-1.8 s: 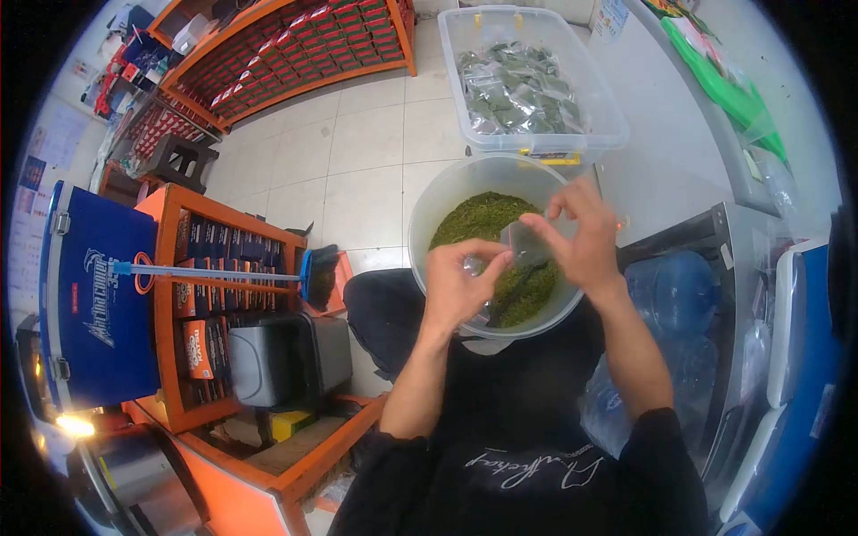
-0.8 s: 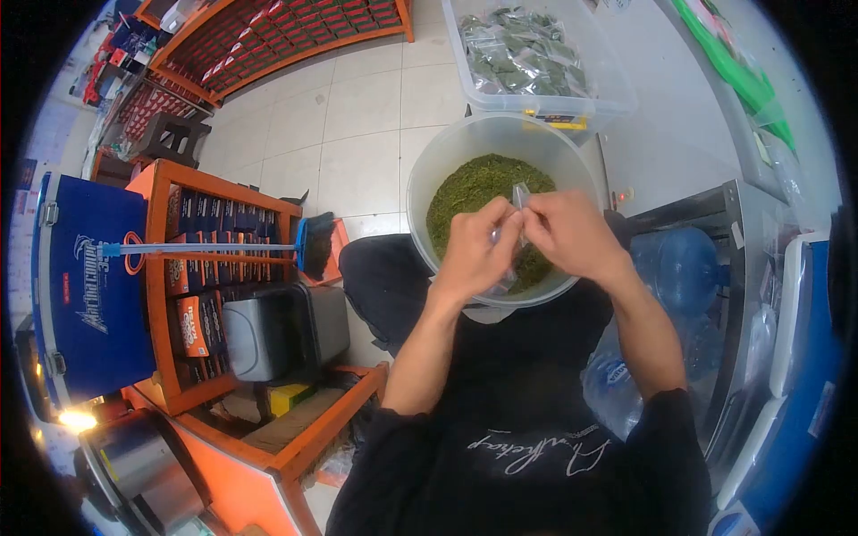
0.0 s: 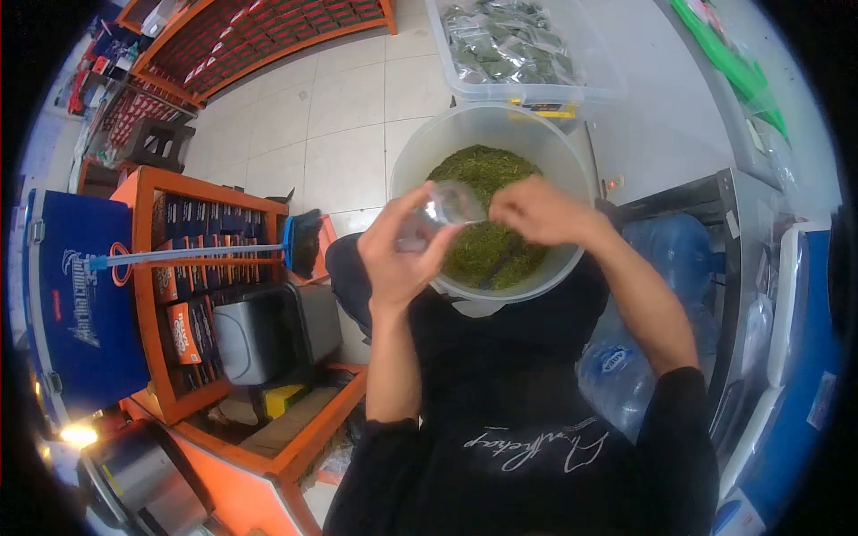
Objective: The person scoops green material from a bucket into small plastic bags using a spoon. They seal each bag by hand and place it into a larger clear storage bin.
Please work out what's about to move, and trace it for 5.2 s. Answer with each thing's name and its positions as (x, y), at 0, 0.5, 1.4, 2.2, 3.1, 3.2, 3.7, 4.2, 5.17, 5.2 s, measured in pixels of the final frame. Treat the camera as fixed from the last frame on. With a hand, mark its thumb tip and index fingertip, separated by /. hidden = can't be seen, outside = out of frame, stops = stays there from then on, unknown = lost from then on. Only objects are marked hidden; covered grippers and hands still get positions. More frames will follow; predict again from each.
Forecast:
black long-handled spoon: (504, 261) (492, 193) (589, 146) (513, 207) hidden hidden hidden (497, 267) stops
bunch of empty plastic bags: (414, 236) (377, 260) (437, 232) (439, 230) (466, 260) (470, 259) (477, 253) (466, 208) (457, 223) (457, 224)
small clear zip bag: (454, 205) (399, 231) (473, 203) (469, 195) (507, 218) (516, 223) (545, 132) hidden hidden hidden
left hand: (449, 224)/(427, 184) (408, 233)/(364, 195) (476, 215)/(450, 179) (473, 201)/(442, 178) (492, 212)/(491, 210) (499, 217)/(497, 212) (470, 181)/(479, 180) (454, 172)/(459, 149) (497, 204)/(490, 190) (493, 203)/(485, 190)
right hand: (503, 206)/(503, 215) (500, 204)/(495, 198) (581, 146)/(572, 145) (537, 223)/(529, 208) (522, 209)/(527, 169) (512, 212)/(514, 174) (547, 134)/(564, 116) (492, 206)/(497, 198) (519, 197)/(519, 189) (517, 199)/(518, 191)

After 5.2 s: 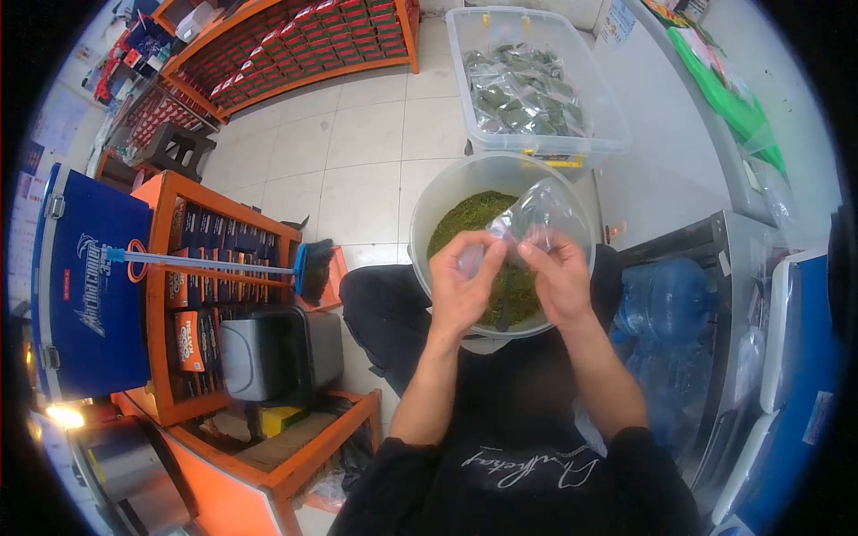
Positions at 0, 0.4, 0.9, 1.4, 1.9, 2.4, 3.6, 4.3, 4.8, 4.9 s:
black long-handled spoon: (505, 303) (505, 303) (505, 303) (505, 303) (491, 255) (531, 244) hidden hidden hidden hidden
bunch of empty plastic bags: (472, 263) (465, 271) (462, 274) (459, 277) (406, 267) (422, 262) (468, 259) (469, 266) (465, 269) (464, 271)
small clear zip bag: (539, 214) (469, 241) (508, 247) (488, 262) (441, 251) (457, 239) (501, 244) (519, 253) stops
left hand: (505, 245)/(499, 234) (497, 256)/(494, 255) (502, 257)/(495, 263) (502, 282)/(493, 238) (443, 260)/(423, 226) (458, 249)/(441, 212) (502, 247)/(487, 228) (504, 246)/(502, 246) (499, 248)/(499, 251) (497, 252)/(496, 253)
right hand: (527, 242)/(528, 235) (521, 241)/(542, 235) (525, 260)/(534, 269) (527, 247)/(526, 255) (490, 262)/(495, 260) (522, 237)/(514, 251) (527, 249)/(523, 228) (527, 253)/(538, 209) (527, 251)/(537, 207) (520, 254)/(530, 207)

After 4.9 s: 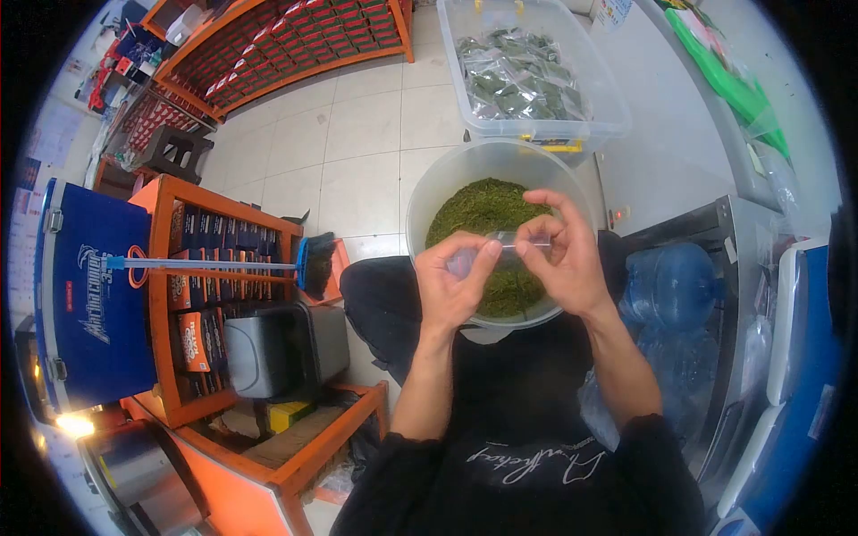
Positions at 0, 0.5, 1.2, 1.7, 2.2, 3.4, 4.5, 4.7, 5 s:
black long-handled spoon: hidden hidden hidden hidden hidden (505, 251) (525, 217) (524, 209) (536, 223)
bunch of empty plastic bags: (460, 263) (467, 263) (490, 268) (493, 266) (468, 264) (414, 261) (435, 261) (441, 255) (450, 246)
small clear zip bag: (512, 248) (513, 251) (553, 111) hidden hidden hidden hidden hidden hidden
small clear zip bag: hidden hidden hidden hidden (513, 248) (448, 241) (464, 231) (483, 230) (477, 217)
left hand: (494, 242)/(493, 243) (493, 243)/(493, 244) (513, 265)/(501, 217) (522, 270)/(512, 222) (499, 251)/(500, 244) (459, 251)/(432, 220) (475, 242)/(444, 212) (501, 231)/(469, 205) (490, 228)/(462, 209)
right hand: (518, 244)/(526, 195) (513, 244)/(524, 197) (572, 132)/(584, 122) (499, 257)/(496, 241) (514, 235)/(524, 225) (501, 248)/(517, 252) (535, 228)/(531, 218) (545, 230)/(541, 210) (551, 236)/(548, 216)

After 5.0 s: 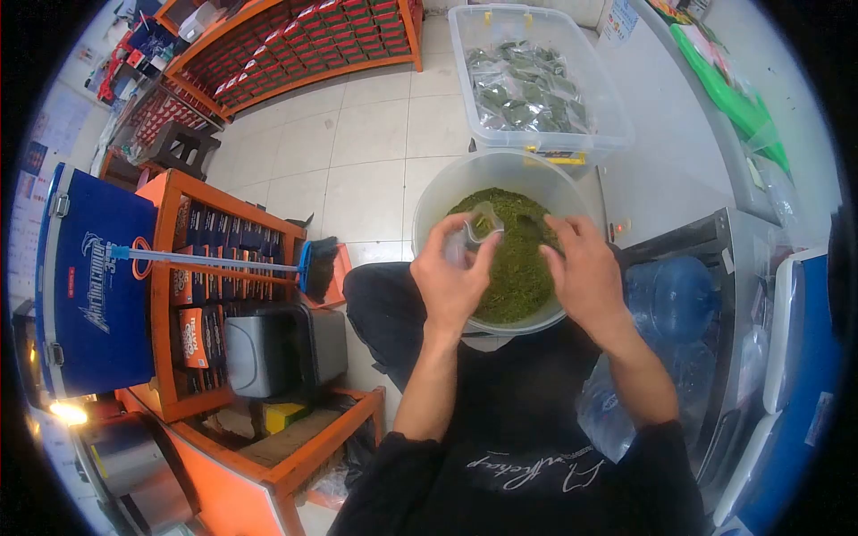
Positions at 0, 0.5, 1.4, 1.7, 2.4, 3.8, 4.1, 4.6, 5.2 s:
black long-handled spoon: (539, 230) hidden hidden hidden hidden hidden (494, 295) (504, 256) (602, 195)
bunch of empty plastic bags: (456, 251) (459, 268) (490, 263) (488, 272) (467, 266) (468, 274) (422, 268) (416, 269) (467, 260)
small clear zip bag: (483, 224) (512, 258) hidden hidden hidden hidden hidden hidden hidden
small clear zip bag: hidden hidden hidden hidden (529, 247) (493, 263) (451, 254) (445, 251) (490, 242)
left hand: (495, 234)/(468, 215) (493, 249)/(494, 249) (522, 275)/(504, 228) (520, 274)/(506, 227) (469, 221)/(479, 229) (507, 274)/(494, 229) (475, 267)/(441, 215) (466, 267)/(436, 218) (509, 253)/(475, 213)
right hand: (553, 244)/(551, 225) (532, 251)/(534, 224) (536, 167)/(543, 151) (491, 258)/(487, 247) (530, 212)/(528, 207) (520, 257)/(528, 263) (506, 268)/(509, 265) (494, 273)/(496, 271) (584, 197)/(587, 184)

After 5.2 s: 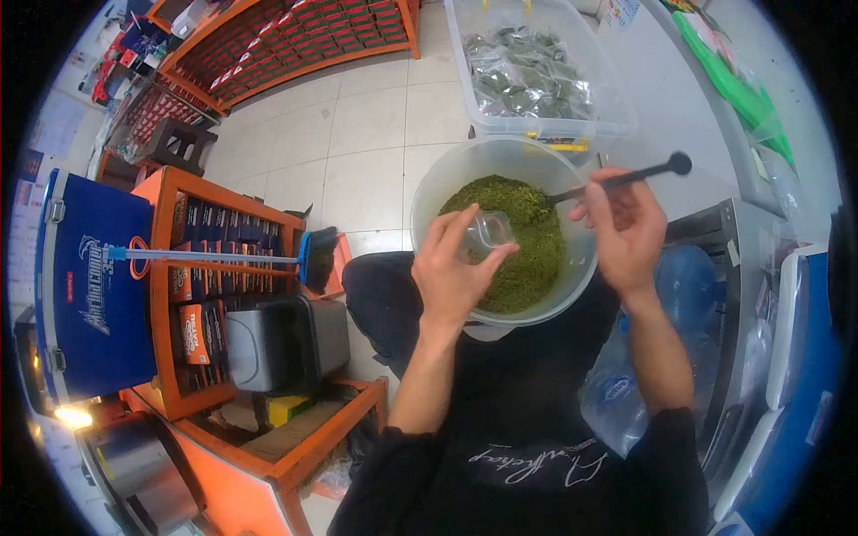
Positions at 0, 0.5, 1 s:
black long-handled spoon: (606, 184) (537, 206) hidden
bunch of empty plastic bags: (466, 251) (461, 245) (452, 265)
left hand: (510, 243)/(474, 202) (504, 225)/(465, 195) (480, 232)/(481, 228)
right hand: (588, 185)/(591, 172) (550, 231)/(549, 210) (521, 235)/(522, 220)

